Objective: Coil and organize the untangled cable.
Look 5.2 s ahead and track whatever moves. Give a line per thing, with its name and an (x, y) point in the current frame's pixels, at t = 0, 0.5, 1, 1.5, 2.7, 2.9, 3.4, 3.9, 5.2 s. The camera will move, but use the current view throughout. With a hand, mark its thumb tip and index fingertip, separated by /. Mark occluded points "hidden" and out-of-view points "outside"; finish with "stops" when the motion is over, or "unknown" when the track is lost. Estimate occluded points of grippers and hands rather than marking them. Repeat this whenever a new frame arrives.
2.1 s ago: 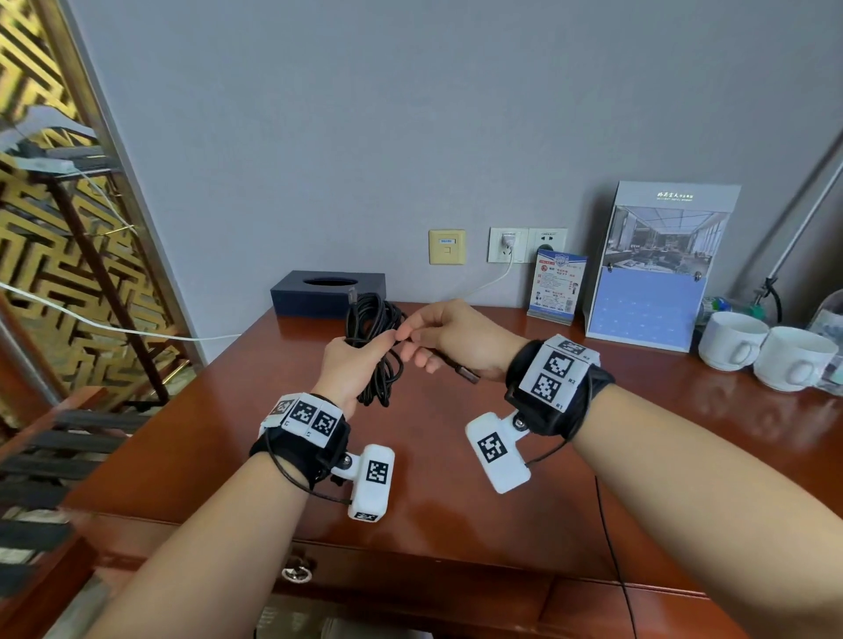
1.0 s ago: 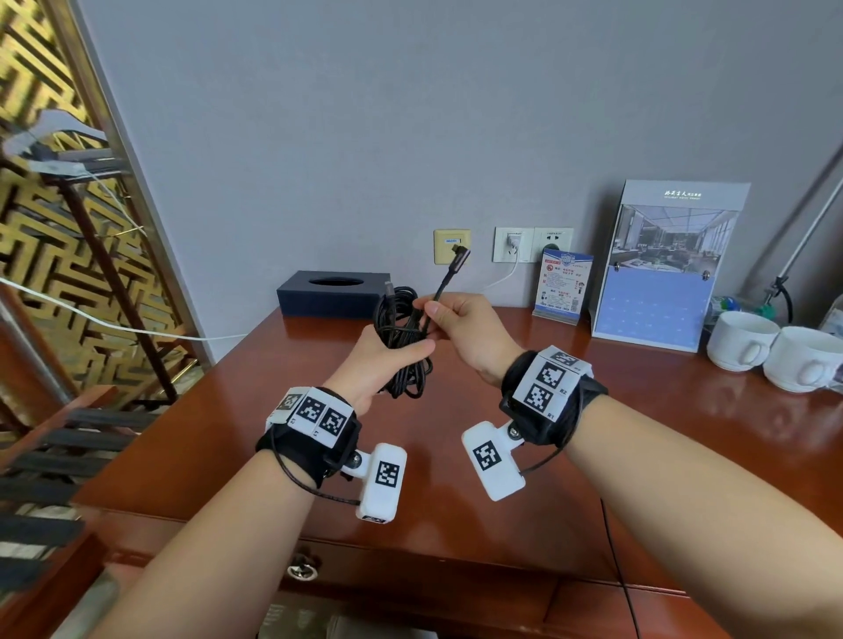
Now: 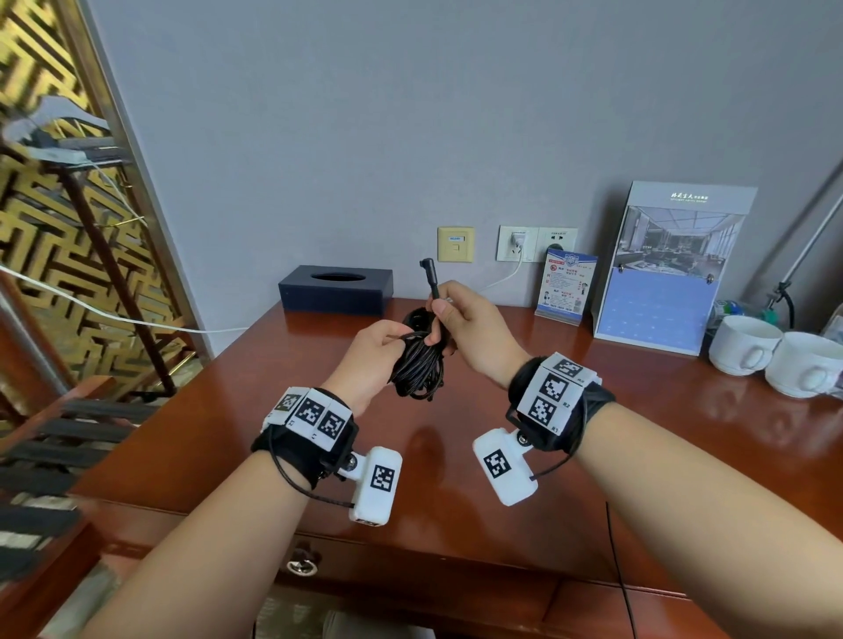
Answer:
black coiled cable: (419, 356) (414, 362) (411, 369) (410, 371) (408, 363) (409, 364) (417, 360) (428, 339) (433, 348)
left hand: (397, 344)/(415, 335) (397, 335)/(404, 331) (394, 347)/(406, 341) (404, 350)/(405, 343) (395, 331)/(395, 334) (398, 333)/(397, 332) (403, 330)/(400, 346) (407, 331)/(434, 321) (423, 328)/(420, 333)
right hand: (437, 302)/(433, 313) (427, 344)/(432, 357) (435, 359)/(441, 371) (440, 363)/(439, 366) (427, 345)/(440, 358) (427, 339)/(437, 352) (433, 334)/(443, 345) (407, 324)/(424, 340) (425, 369)/(438, 327)

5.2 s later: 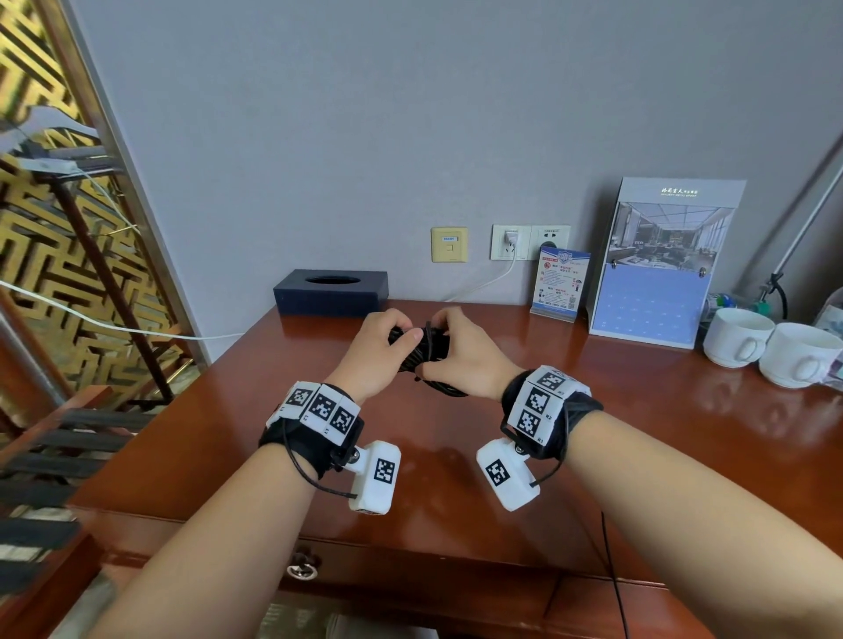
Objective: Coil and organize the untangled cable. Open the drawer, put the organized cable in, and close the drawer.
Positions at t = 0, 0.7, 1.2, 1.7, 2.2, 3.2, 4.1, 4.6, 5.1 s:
black coiled cable: (427, 349) (427, 397) (430, 404) (434, 398) (432, 403) (415, 408) (334, 487) (338, 512) (359, 525)
left hand: (417, 329)/(413, 334) (409, 352)/(407, 367) (415, 381)/(412, 394) (419, 411)/(410, 425) (429, 443)/(420, 444) (390, 420)/(391, 409) (248, 526)/(263, 536) (297, 575)/(291, 572) (279, 591)/(277, 588)
right hand: (420, 370)/(431, 327) (416, 403)/(426, 379) (424, 443)/(433, 385) (430, 429)/(442, 393) (427, 436)/(432, 389) (392, 426)/(422, 414) (314, 509)/(332, 495) (312, 542)/(325, 505) (338, 565)/(349, 494)

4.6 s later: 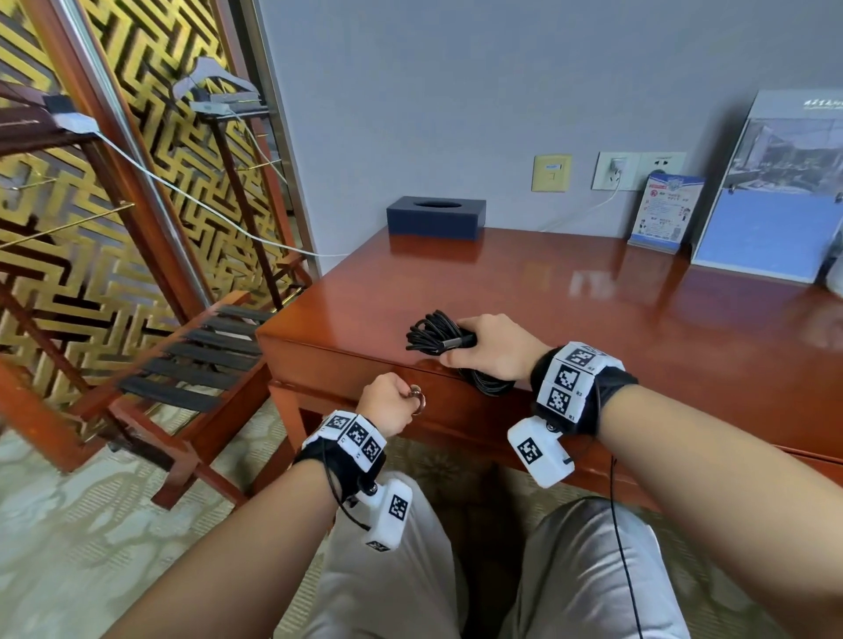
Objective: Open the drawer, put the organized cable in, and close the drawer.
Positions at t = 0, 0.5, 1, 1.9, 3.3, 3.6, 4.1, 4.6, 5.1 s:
black coiled cable: (454, 347) (470, 359) (476, 362) (504, 415) (526, 468) (521, 465) (517, 414) (517, 414) hidden
wooden drawer with ring pull: (415, 397) (413, 400) (402, 424) (396, 478) (396, 478) (397, 477) (412, 436) (420, 426) (437, 414)
left hand: (414, 399)/(411, 395) (400, 410)/(398, 408) (392, 405)/(387, 409) (439, 407)/(448, 392) (501, 501)/(504, 454) (484, 499)/(499, 453) (500, 442)/(501, 431) (502, 427)/(500, 416) (509, 412)/(498, 370)
right hand: (438, 356)/(443, 342) (456, 374)/(461, 340) (464, 377)/(463, 344) (498, 436)/(484, 398) (538, 515)/(510, 423) (549, 512)/(514, 425) (548, 456)/(530, 413) (547, 442)/(540, 411) (555, 428)/(546, 392)

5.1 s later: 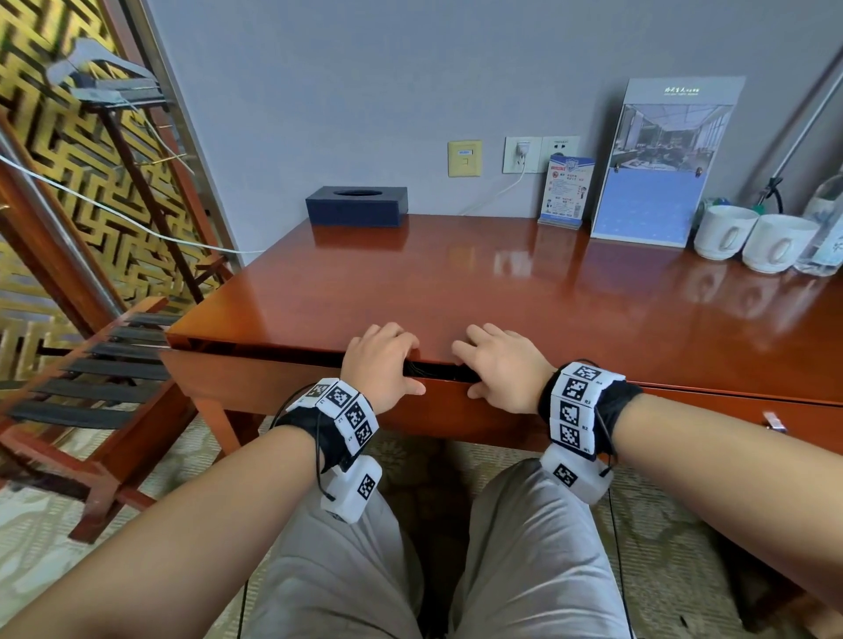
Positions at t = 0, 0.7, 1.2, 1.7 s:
wooden drawer with ring pull: (360, 394) (369, 379) stops
left hand: (429, 384)/(417, 346) (429, 370)/(416, 340) (429, 373)/(415, 344) (448, 340)/(394, 353)
right hand: (470, 392)/(459, 360) (473, 376)/(465, 353) (473, 374)/(464, 353) (440, 337)/(458, 351)

